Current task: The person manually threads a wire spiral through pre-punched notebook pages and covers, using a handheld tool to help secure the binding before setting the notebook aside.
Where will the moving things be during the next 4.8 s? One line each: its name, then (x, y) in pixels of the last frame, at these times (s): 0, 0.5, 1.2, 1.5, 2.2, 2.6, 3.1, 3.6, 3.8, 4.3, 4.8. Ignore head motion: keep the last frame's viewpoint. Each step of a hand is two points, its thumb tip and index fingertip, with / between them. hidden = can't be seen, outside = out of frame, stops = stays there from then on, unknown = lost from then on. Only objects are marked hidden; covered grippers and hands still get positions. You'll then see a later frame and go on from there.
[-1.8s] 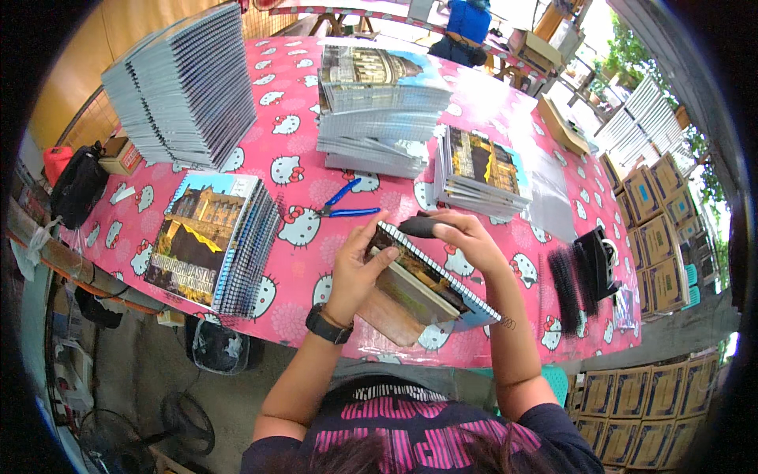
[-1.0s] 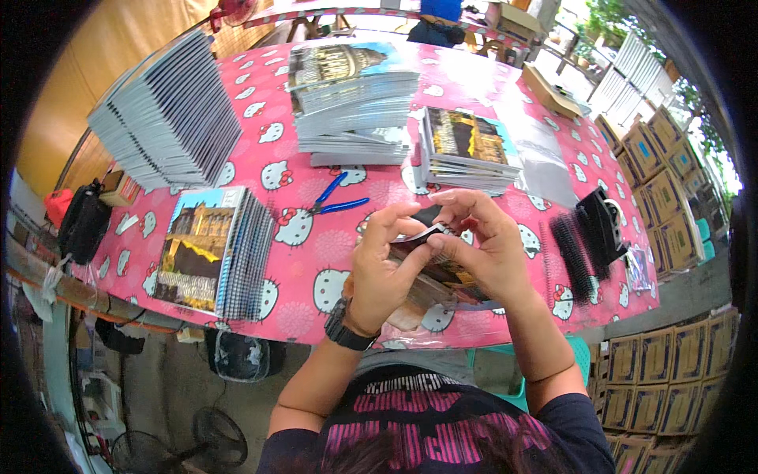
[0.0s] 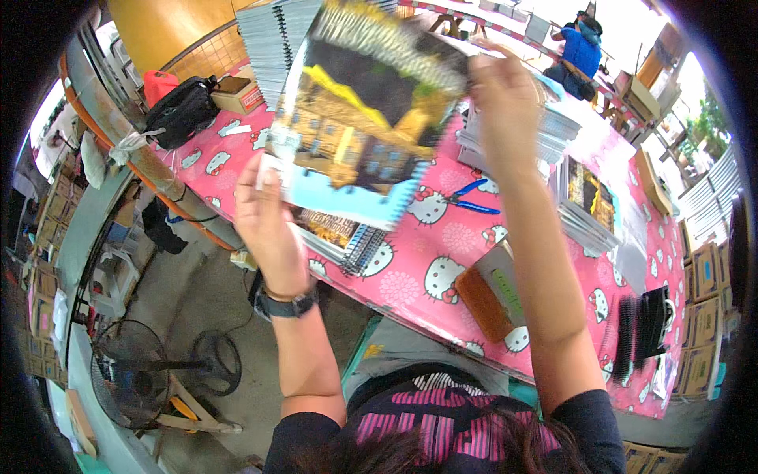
castle-cover notebook: (361, 116) (339, 192) (317, 181) (351, 178) stops
castle-cover notebook: (592, 197) (592, 197) (592, 197) (591, 202) (538, 273) (548, 258) (496, 259) (540, 272) (525, 265) (528, 260) (529, 260)
black spiral coil: hidden hidden hidden hidden (633, 323) (633, 323) (633, 323) (608, 322) (600, 333) (599, 328) (594, 337)
left hand: (272, 171)/(260, 155) (256, 199)/(276, 184) (240, 198)/(259, 182) (235, 213)/(224, 190) (509, 240)/(506, 214) (529, 216)/(530, 181) (478, 230)/(481, 209) (538, 256)/(523, 197) (556, 327)/(575, 286) (552, 311)/(564, 303) (556, 311)/(565, 305)
right hand: (475, 64)/(474, 49) (400, 142)/(393, 132) (597, 203)/(602, 191) (575, 229)/(580, 215) (550, 324)/(562, 305) (546, 318)/(549, 306) (580, 330)/(586, 323) (594, 323)/(600, 298) (587, 333)/(582, 314) (579, 331)/(583, 320) (566, 339)/(568, 323)

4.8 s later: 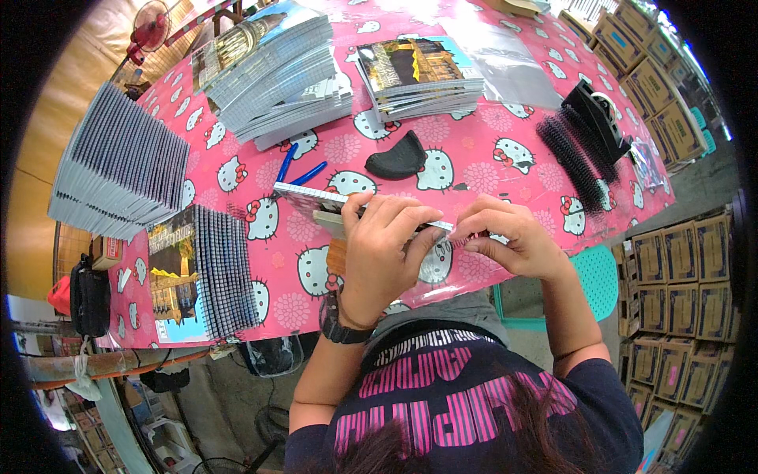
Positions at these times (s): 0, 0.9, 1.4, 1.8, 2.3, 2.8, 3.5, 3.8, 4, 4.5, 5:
castle-cover notebook: (353, 209) (354, 224) (354, 219) (346, 211) (345, 205) (350, 215) (345, 204) (368, 213) (365, 215) (367, 217) (380, 211)
black rubber pad: (398, 159) (398, 159) (398, 159) (392, 161) (417, 173) (469, 225) (439, 217) (418, 188) (407, 200) (392, 186) (373, 169)
black spiral coil: (491, 242) (496, 236) (494, 244) (487, 252) (486, 249) (487, 253) (452, 244) (452, 231) (449, 235) (430, 236) (416, 211)
left hand: (432, 231)/(434, 219) (419, 256)/(425, 253) (434, 244)/(435, 233) (454, 244)/(450, 223) (457, 231)/(447, 218) (417, 235)/(403, 202) (415, 224)/(395, 163) (387, 225)/(355, 167) (384, 229)/(351, 171) (314, 204)/(290, 179) (317, 202)/(301, 178)
right hand: (471, 250)/(455, 235) (465, 253)/(459, 237) (465, 249)/(452, 235) (391, 185)/(402, 139) (416, 193)/(419, 160) (499, 209)/(461, 206) (501, 216)/(445, 209) (427, 197)/(420, 186) (428, 212)/(406, 202) (406, 197)/(397, 184) (382, 174)/(384, 161)

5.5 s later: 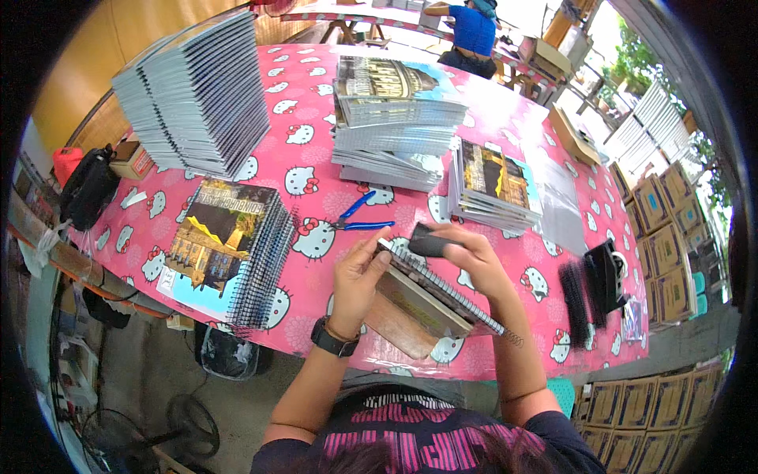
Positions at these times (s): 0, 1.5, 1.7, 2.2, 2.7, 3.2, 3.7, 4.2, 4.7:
castle-cover notebook: (436, 290) (451, 300) (419, 294) (293, 295) (120, 236) (224, 254) (227, 247) (217, 236) (217, 236)
castle-cover notebook: (497, 177) (497, 177) (497, 177) (497, 177) (497, 177) (497, 177) (497, 173) (521, 235) (475, 293)
black spiral coil: (456, 294) (458, 280) (424, 283) (330, 269) (280, 261) (252, 255) (252, 252) (268, 251) (268, 251)
left hand: (389, 255)/(386, 227) (454, 293)/(460, 247) (391, 301)/(320, 241) (252, 347)/(284, 275) (47, 273)/(49, 239) (233, 182)/(235, 188) (260, 170)/(259, 149) (416, 285)/(356, 217) (430, 260)/(457, 244)
right hand: (431, 253)/(424, 235) (475, 288)/(484, 258) (474, 307)/(503, 288) (401, 410)/(407, 386) (385, 329)/(372, 302) (495, 234)/(493, 224) (494, 206)/(496, 188) (578, 260)/(573, 237) (482, 323)/(493, 306)

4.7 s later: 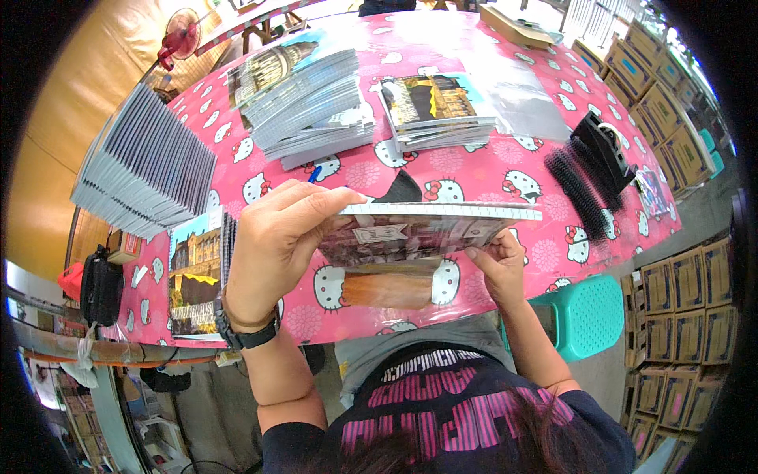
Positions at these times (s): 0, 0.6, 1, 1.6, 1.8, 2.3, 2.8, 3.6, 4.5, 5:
castle-cover notebook: (420, 230) (392, 249) (376, 238) (368, 236) (368, 237) (368, 246) (370, 236) (354, 241) (353, 238) (345, 241)
black rubber pad: (402, 190) (402, 190) (402, 190) (402, 190) (402, 190) (402, 190) (402, 190) (392, 203) (486, 235) (456, 234)
black spiral coil: hidden hidden hidden hidden (543, 198) (486, 249) (486, 245) (484, 257) (478, 250) (473, 256)
left hand: (336, 220)/(353, 193) (329, 254)/(337, 234) (465, 262)/(442, 211) (462, 240)/(450, 217) (444, 261)/(442, 238) (429, 271)/(436, 257) (433, 260)/(436, 251) (453, 265)/(453, 241) (438, 258)/(416, 217) (397, 249)/(368, 218)
right hand: (467, 253)/(471, 232) (539, 198)/(543, 184) (557, 189)/(563, 174) (557, 179)/(556, 168) (534, 190)/(524, 173) (475, 258)/(467, 247) (473, 256)/(467, 249) (395, 225)/(392, 185) (508, 240)/(455, 227) (474, 242)/(432, 233)

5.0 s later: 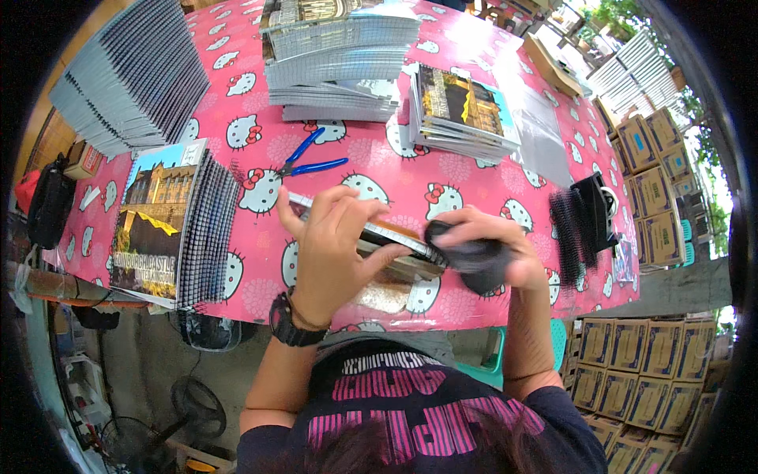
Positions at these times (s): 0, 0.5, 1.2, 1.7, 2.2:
castle-cover notebook: (367, 231) (374, 234) (390, 241) (396, 233) (410, 238)
black rubber pad: (471, 254) (430, 217) (414, 227) (348, 184) (400, 183)
black spiral coil: (491, 284) (464, 265) (441, 263) (412, 231) (421, 235)
left hand: (401, 248)/(384, 206) (392, 249)/(365, 183) (332, 217)/(318, 185) (325, 209)/(319, 179) (334, 211)/(336, 192)
right hand: (501, 273)/(451, 246) (437, 238)/(421, 207) (430, 236)/(391, 206) (371, 207)/(362, 180) (407, 200)/(409, 164)

